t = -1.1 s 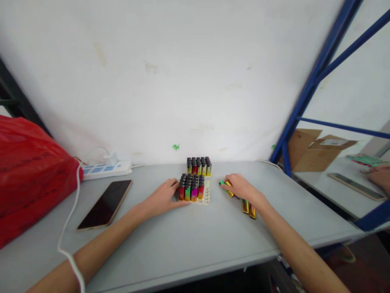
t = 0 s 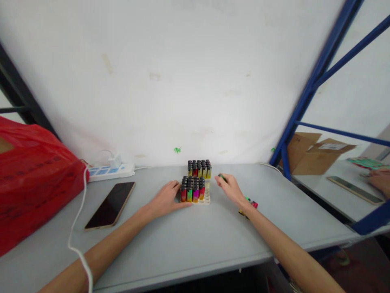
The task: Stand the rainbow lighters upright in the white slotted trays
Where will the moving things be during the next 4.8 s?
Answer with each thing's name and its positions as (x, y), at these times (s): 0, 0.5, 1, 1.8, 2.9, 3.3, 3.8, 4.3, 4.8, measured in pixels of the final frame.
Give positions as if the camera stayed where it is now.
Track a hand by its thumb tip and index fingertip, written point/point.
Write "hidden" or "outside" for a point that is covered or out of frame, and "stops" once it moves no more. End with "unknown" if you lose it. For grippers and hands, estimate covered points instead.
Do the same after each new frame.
green and gold lighter: (223, 179) (213, 190) (203, 197) (202, 200) stops
magenta and gold lighter: hidden hidden hidden hidden (223, 179) (221, 182) (216, 180) (209, 185) (208, 186)
right hand: (215, 176)/(220, 185) (206, 187)/(211, 193) (203, 194)/(207, 198) (216, 177)/(219, 186) (220, 172)/(218, 180) (217, 170)/(220, 187) (215, 172)/(212, 183) (207, 185)/(207, 182) (216, 183)/(212, 174)

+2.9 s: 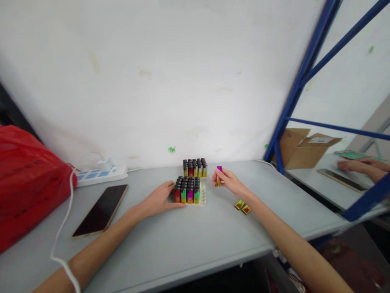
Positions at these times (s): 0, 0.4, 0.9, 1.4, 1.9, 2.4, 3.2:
magenta and gold lighter: (219, 176) (216, 179) (212, 177) (204, 183) stops
green and gold lighter: (240, 204) (240, 204) (240, 204) (240, 204) (240, 204) (235, 200) (220, 171)
red and gold lighter: (247, 208) (247, 208) (247, 208) (247, 208) (247, 208) (238, 205) (229, 190)
right hand: (215, 170)/(214, 179) (212, 168)/(217, 185) (210, 170)/(208, 182) (203, 184)/(203, 181) (212, 181)/(208, 173) (229, 204)/(230, 191) (215, 170)/(212, 164)

